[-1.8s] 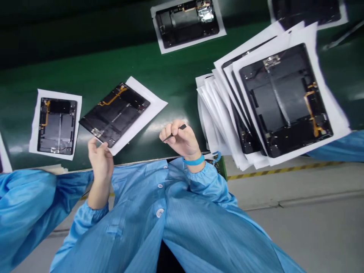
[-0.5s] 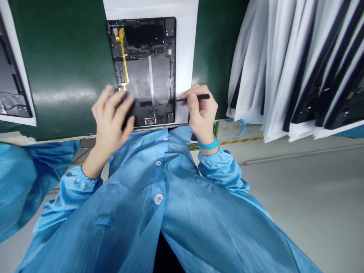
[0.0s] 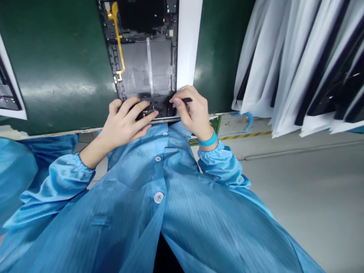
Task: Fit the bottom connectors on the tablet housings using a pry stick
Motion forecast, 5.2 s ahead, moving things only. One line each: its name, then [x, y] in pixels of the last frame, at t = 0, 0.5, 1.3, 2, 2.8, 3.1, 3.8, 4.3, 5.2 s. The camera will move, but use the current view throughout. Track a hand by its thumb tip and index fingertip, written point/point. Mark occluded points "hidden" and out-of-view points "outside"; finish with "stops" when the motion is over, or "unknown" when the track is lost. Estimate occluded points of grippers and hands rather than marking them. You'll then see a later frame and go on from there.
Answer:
black pry stick: [181, 101] [185, 102] [173, 107] [171, 108] [178, 101] [183, 101] [176, 103] [177, 103] [185, 95]
black tablet housing on white sheet: [142, 53] [147, 68] [148, 71] [149, 66] [147, 67] [148, 66] [147, 69] [147, 68] [147, 64]
left hand: [147, 125]/[156, 113] [152, 128]/[154, 113] [155, 120]/[152, 116] [151, 122]/[150, 113] [147, 122]/[156, 114] [148, 121]/[156, 113] [150, 121]/[158, 113] [151, 124]/[156, 113] [149, 120]/[157, 112]
right hand: [176, 100]/[169, 105] [179, 99]/[172, 108] [167, 106]/[161, 112] [167, 106]/[161, 113] [169, 101]/[167, 108] [174, 101]/[170, 108] [170, 103]/[165, 110] [170, 103]/[164, 110] [178, 93]/[172, 102]

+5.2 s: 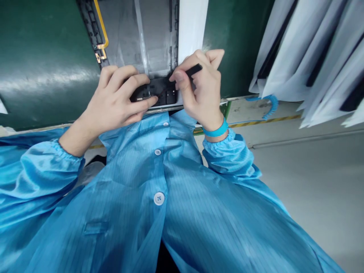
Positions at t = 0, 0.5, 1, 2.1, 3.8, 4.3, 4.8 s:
black pry stick: [187, 74] [190, 75] [188, 76] [186, 78] [176, 88] [172, 86] [173, 85]
black tablet housing on white sheet: [135, 32] [135, 31] [140, 34] [149, 52] [143, 66] [143, 72] [142, 72]
left hand: [145, 109]/[154, 99] [149, 110]/[160, 94] [155, 104]/[154, 82] [152, 113]/[153, 82] unknown
right hand: [178, 72]/[171, 85] [184, 73]/[174, 87] [186, 74]/[172, 84] [181, 70]/[172, 88] [168, 87]/[165, 93] [162, 89]/[164, 95] [163, 88]/[162, 97]

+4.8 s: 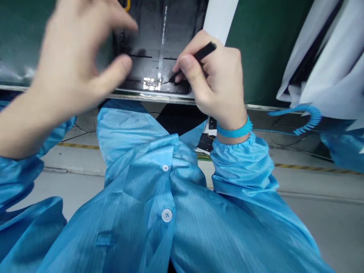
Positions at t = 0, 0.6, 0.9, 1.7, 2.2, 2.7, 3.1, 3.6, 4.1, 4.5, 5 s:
black pry stick: [192, 61] [191, 63] [188, 68] [189, 64] [188, 66] [189, 65] [189, 65] [187, 67] [187, 66] [188, 65] [194, 63]
black tablet housing on white sheet: [160, 32] [163, 35] [164, 36] [165, 37] [166, 39] [166, 40] [167, 40] [166, 39] [166, 39] [166, 37] [165, 35]
left hand: [122, 79]/[136, 52] [152, 100]/[161, 82] [151, 95]/[160, 82] [151, 91]/[163, 78] [152, 97]/[162, 71] [152, 102]/[163, 79] [151, 99]/[162, 83] [152, 95]/[153, 79] [150, 95]/[155, 82] [155, 95]/[154, 83] [157, 97]/[156, 85]
right hand: [181, 59]/[175, 79] [179, 60]/[177, 79] [175, 68]/[171, 82] [179, 62]/[176, 80] [177, 63]/[174, 82] [180, 59]/[171, 77] [180, 62]/[172, 77] [179, 66]/[174, 84] [177, 64]/[173, 80] [179, 60]/[171, 76] [183, 57]/[171, 77]

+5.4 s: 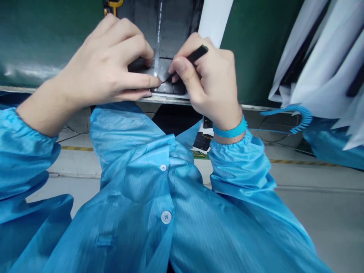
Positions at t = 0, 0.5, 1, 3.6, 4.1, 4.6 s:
black pry stick: [185, 64] [283, 35] [280, 18] hidden hidden [259, 48]
black tablet housing on white sheet: [158, 30] [156, 12] [160, 31] hidden hidden hidden
left hand: [152, 96]/[152, 84] outside unknown
right hand: [176, 57]/[169, 76] outside/[267, 31] outside/[254, 29] outside unknown

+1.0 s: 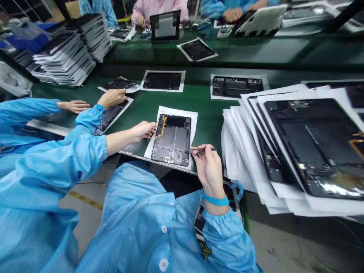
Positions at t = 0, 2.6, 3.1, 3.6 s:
black pry stick: [204, 149] hidden hidden [197, 155]
black tablet housing on white sheet: [172, 140] [322, 145] stops
black tablet housing on white sheet: [119, 83] [114, 91] [140, 77] [158, 133]
right hand: [208, 145]/[200, 149] [133, 94]/[135, 92] [186, 79]/[179, 86] [199, 143]/[203, 152]

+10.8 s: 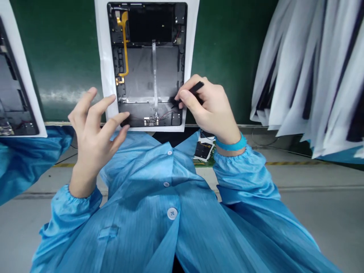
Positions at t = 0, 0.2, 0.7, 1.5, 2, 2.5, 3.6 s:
black pry stick: [189, 93] [188, 95] [198, 96] [193, 106] [180, 111] stops
left hand: [123, 124]/[128, 116] [151, 129]/[157, 120] [153, 125]/[162, 119] [151, 128]/[161, 122] [158, 128]/[158, 129] [159, 118]/[157, 129] [151, 127]/[155, 121]
right hand: [180, 94]/[177, 101] [181, 94]/[177, 105] [194, 91]/[184, 104] [186, 105]/[176, 114] [174, 111]/[167, 117] [174, 110]/[166, 117] [172, 114]/[165, 117]

